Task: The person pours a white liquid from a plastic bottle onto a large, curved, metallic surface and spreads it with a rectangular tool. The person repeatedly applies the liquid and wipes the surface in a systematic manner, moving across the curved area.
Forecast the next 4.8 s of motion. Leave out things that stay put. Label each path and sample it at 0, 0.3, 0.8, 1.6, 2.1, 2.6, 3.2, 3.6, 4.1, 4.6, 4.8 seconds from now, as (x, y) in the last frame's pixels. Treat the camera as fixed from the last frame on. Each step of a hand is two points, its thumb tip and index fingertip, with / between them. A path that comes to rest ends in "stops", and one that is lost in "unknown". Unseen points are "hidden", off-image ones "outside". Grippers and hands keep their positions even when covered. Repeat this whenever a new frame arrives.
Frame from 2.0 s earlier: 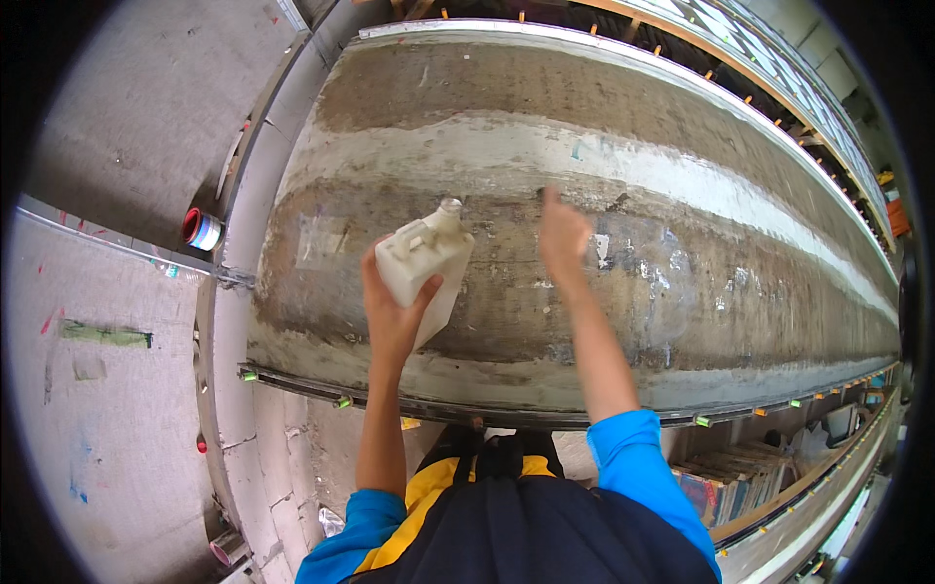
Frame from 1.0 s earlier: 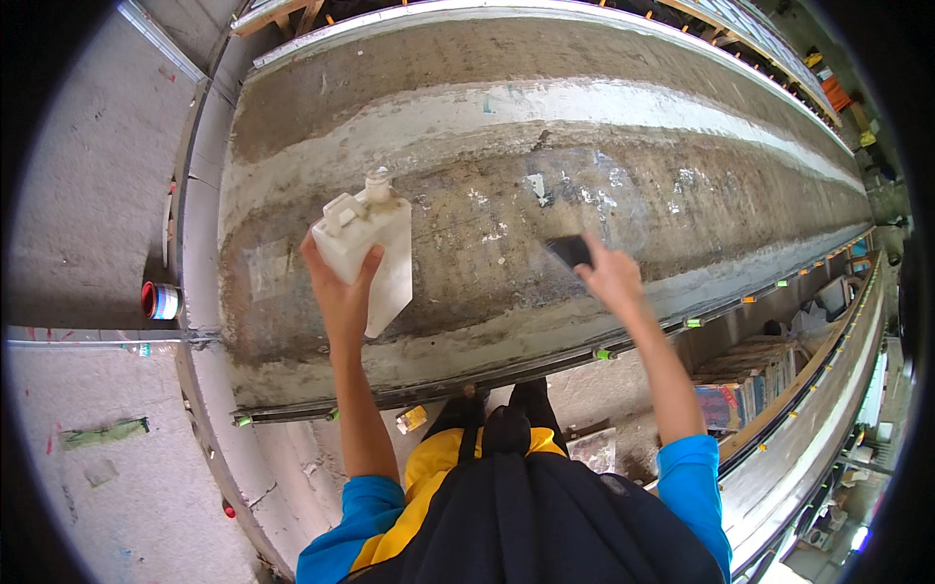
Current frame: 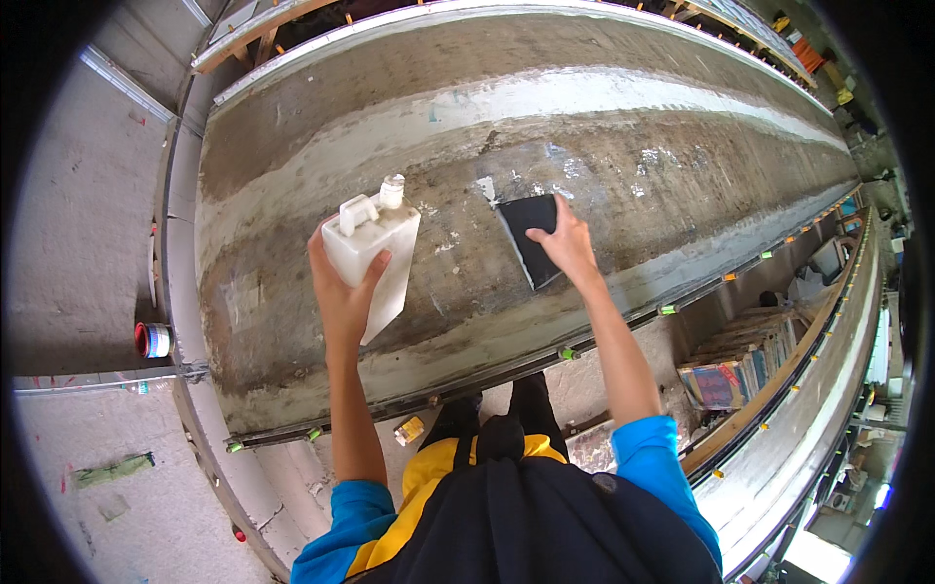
white plastic jug: (373, 254) (340, 276) (303, 331) (340, 273) (412, 265) (451, 261) (443, 218) (480, 172) (520, 155) (605, 131) (625, 125)
dark rectangular squeegee: (533, 239) (564, 232) (502, 253) (646, 235) (603, 178) (548, 165) (526, 168) (552, 195) (686, 182) (733, 204) (741, 207)
left hand: (385, 254)/(337, 222) (355, 271)/(293, 265) (311, 324)/(256, 340) (352, 272)/(294, 263) (428, 263)/(358, 263) (468, 254)/(393, 258) (461, 217)/(397, 201) (498, 185)/(455, 147) (546, 164)/(564, 125) (619, 142)/(635, 119) (637, 138)/(654, 116)
right hand: (535, 231)/(561, 195) (558, 220)/(587, 187) (490, 242)/(514, 201) (631, 223)/(658, 196) (599, 166)/(616, 149) (543, 152)/(557, 131) (530, 152)/(549, 129) (548, 183)/(564, 158) (690, 175)/(702, 164) (737, 200)/(744, 193) (745, 204)/(751, 199)

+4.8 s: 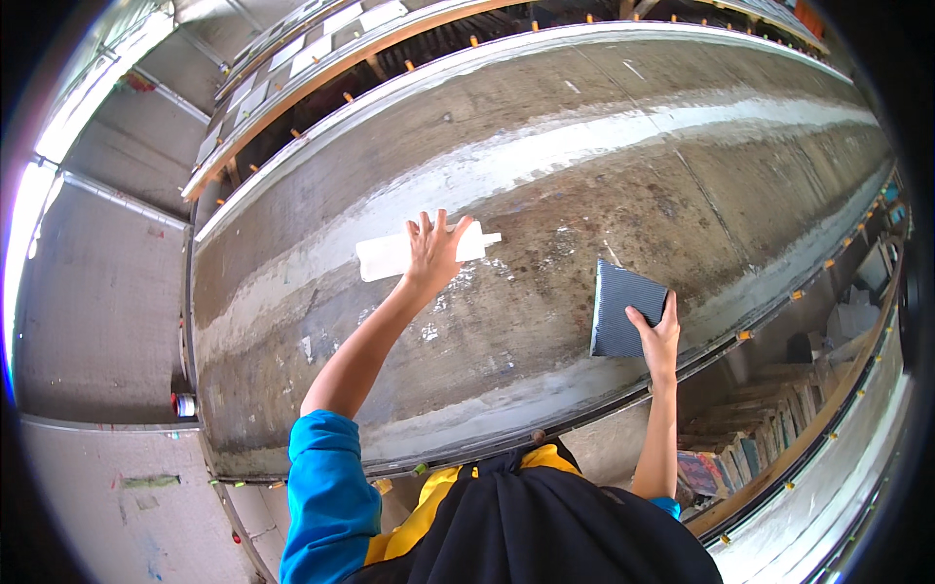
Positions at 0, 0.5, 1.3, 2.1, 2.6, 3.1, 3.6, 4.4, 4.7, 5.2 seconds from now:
white plastic jug: (421, 251) (327, 320) (289, 334) (278, 356) (285, 356) (293, 345) (340, 292) (317, 294) (262, 329) (241, 352)
dark rectangular squeegee: (628, 311) (581, 316) (485, 246) (418, 268) (486, 221) (432, 221) (532, 227) (445, 240) (395, 250) (388, 243)
left hand: (451, 256)/(469, 218) (361, 315)/(355, 279) (298, 340)/(267, 317) (286, 363)/(260, 346) (293, 360)/(266, 345) (302, 348)/(271, 329) (375, 287)/(362, 251) (331, 289)/(297, 260) (266, 330)/(239, 313) (244, 352)/(225, 339)
right hand: (632, 307)/(657, 289) (582, 310)/(610, 285) (475, 247)/(477, 233) (416, 275)/(416, 263) (488, 235)/(496, 208) (427, 230)/(437, 224) (526, 224)/(558, 201) (451, 258)/(453, 233) (408, 264)/(411, 249) (391, 260)/(394, 247)

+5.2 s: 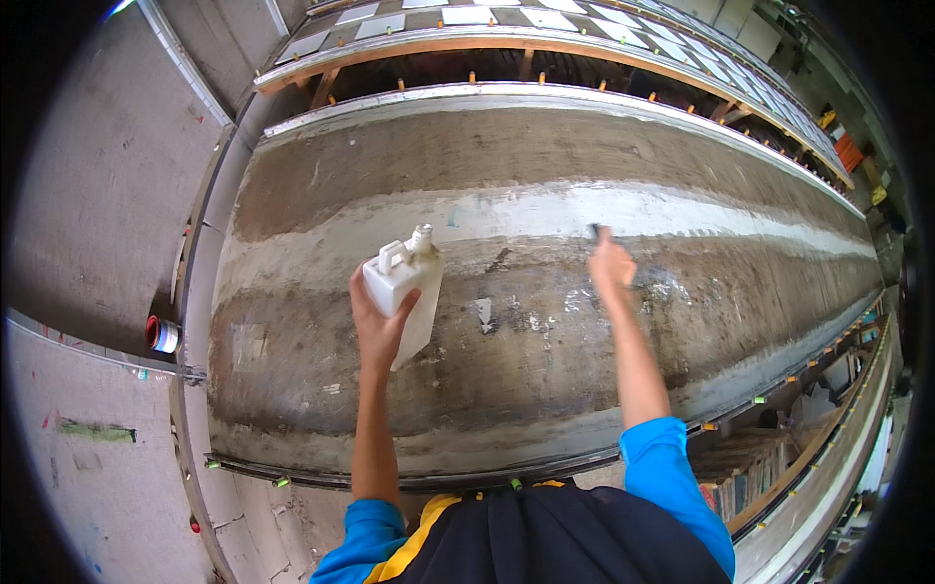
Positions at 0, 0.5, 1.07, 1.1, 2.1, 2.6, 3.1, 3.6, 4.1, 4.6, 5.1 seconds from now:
white plastic jug: (405, 291) (386, 290) (446, 284) (449, 283) (490, 335) (510, 334) (500, 308) (496, 301) (533, 329) (557, 342) (567, 350)
dark rectangular squeegee: (596, 235) (600, 240) (567, 276) (565, 283) (601, 339) (610, 319) (590, 242) (580, 347) (605, 360) (621, 274) (602, 361)
left hand: (417, 292)/(372, 263) (398, 292)/(348, 270) (464, 286)/(408, 261) (468, 288)/(411, 264) (508, 331)/(447, 320) (525, 336)/(462, 321) (518, 313)/(458, 292) (517, 309)/(459, 284) (550, 339)/(498, 313) (576, 349)/(526, 329) (585, 357)/(532, 342)
right hand: (596, 252)/(598, 242) (588, 256)/(588, 243) (586, 276)/(576, 264) (585, 280)/(574, 268) (617, 318)/(600, 317) (627, 312)/(610, 305) (605, 254)/(595, 242) (605, 339)/(585, 330) (624, 344)/(603, 342) (643, 272)/(627, 263) (630, 347)/(607, 341)

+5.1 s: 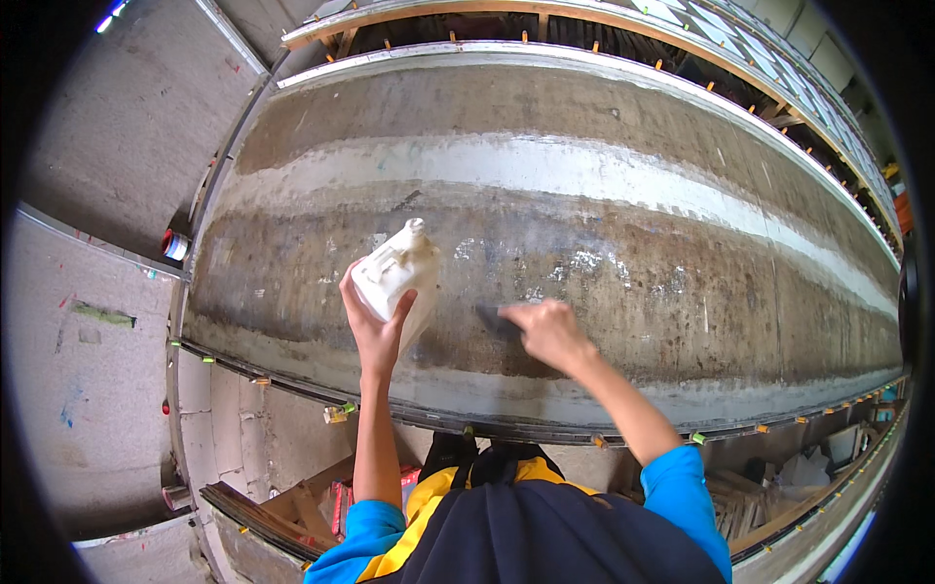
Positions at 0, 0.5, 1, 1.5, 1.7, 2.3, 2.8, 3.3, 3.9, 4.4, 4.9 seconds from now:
white plastic jug: (397, 279) (381, 289) (388, 305) (452, 299) (510, 297) (479, 253) (409, 261) (365, 250) (370, 251) (369, 265) (381, 281)
dark rectangular squeegee: (498, 321) (491, 352) (589, 364) (613, 411) (633, 419) (656, 383) (549, 281) (492, 269) (481, 261) (583, 245) (526, 278)
left hand: (415, 291)/(361, 261) (402, 308)/(362, 262) (411, 330)/(446, 313) (474, 329)/(509, 342) (530, 321)/(569, 329) (514, 279)/(546, 239) (430, 276)/(412, 219) (371, 267)/(346, 223) (380, 272)/(352, 231) (382, 282)/(340, 248) (399, 297)/(347, 266)
right hand: (537, 315)/(511, 301) (524, 342)/(497, 331) (583, 392)/(596, 371) (606, 431)/(628, 419) (625, 433)/(642, 427) (652, 390)/(671, 382) (555, 301)/(569, 284) (515, 284)/(521, 273) (490, 281)/(497, 257) (580, 262)/(585, 265) (546, 292)/(518, 273)

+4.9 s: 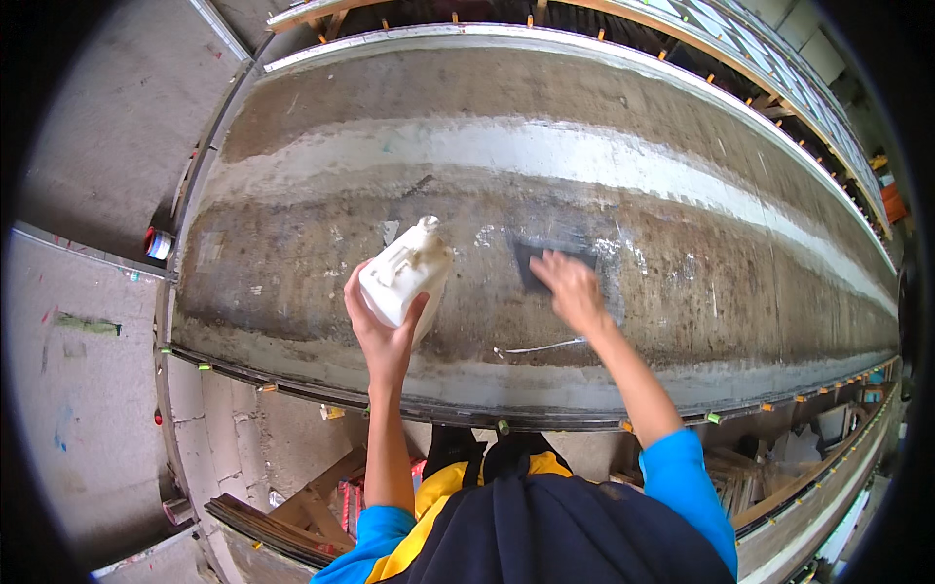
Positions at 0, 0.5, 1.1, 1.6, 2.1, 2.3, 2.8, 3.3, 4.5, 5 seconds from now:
white plastic jug: (406, 277) (430, 287) (432, 298) (390, 289) (369, 289) (361, 282) (350, 287) (367, 297) (373, 304) (346, 295)
dark rectangular squeegee: (542, 267) (526, 308) (587, 245) (589, 282) (482, 287) (555, 311) (527, 334) (557, 282) (476, 324) (546, 347)
left hand: (427, 295)/(367, 263) (450, 301)/(393, 268) (445, 307)/(381, 284) (403, 300)/(348, 276) (378, 303)/(342, 262) (369, 297)/(334, 257) (356, 302)/(322, 258) (372, 315)/(335, 267) (381, 316)/(336, 273) (354, 308)/(315, 264)
right hand: (562, 280)/(535, 262) (551, 305)/(528, 295) (595, 260)/(590, 243) (598, 314)/(600, 298) (487, 308)/(506, 287) (563, 296)/(596, 277) (529, 353)/(537, 333) (553, 300)/(558, 273) (502, 347)/(493, 327) (543, 363)/(553, 346)

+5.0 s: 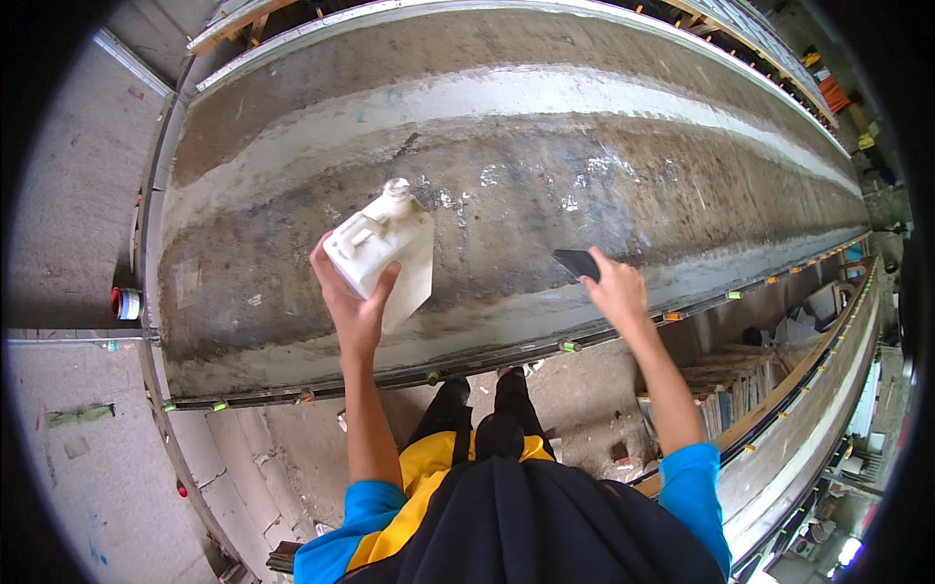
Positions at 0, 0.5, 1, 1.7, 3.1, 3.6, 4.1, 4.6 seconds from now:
white plastic jug: (383, 253) (372, 235) (378, 236) (488, 250) (401, 243) (375, 200) (391, 188) (399, 210)
dark rectangular squeegee: (577, 264) (500, 298) (525, 255) (597, 285) (607, 212) (462, 238) (513, 185) (605, 119)
left hand: (397, 262)/(336, 230) (384, 242)/(328, 212) (390, 245)/(336, 212) (507, 257)/(440, 230) (416, 243)/(349, 233) (382, 200)/(323, 191) (402, 186)/(345, 176) (414, 209)/(349, 198)
right hand: (579, 280)/(583, 262) (521, 312)/(513, 289) (525, 254)/(551, 220) (616, 285)/(600, 269) (602, 198)/(624, 183) (464, 219)/(485, 190) (511, 165)/(536, 150) (613, 123)/(619, 102)

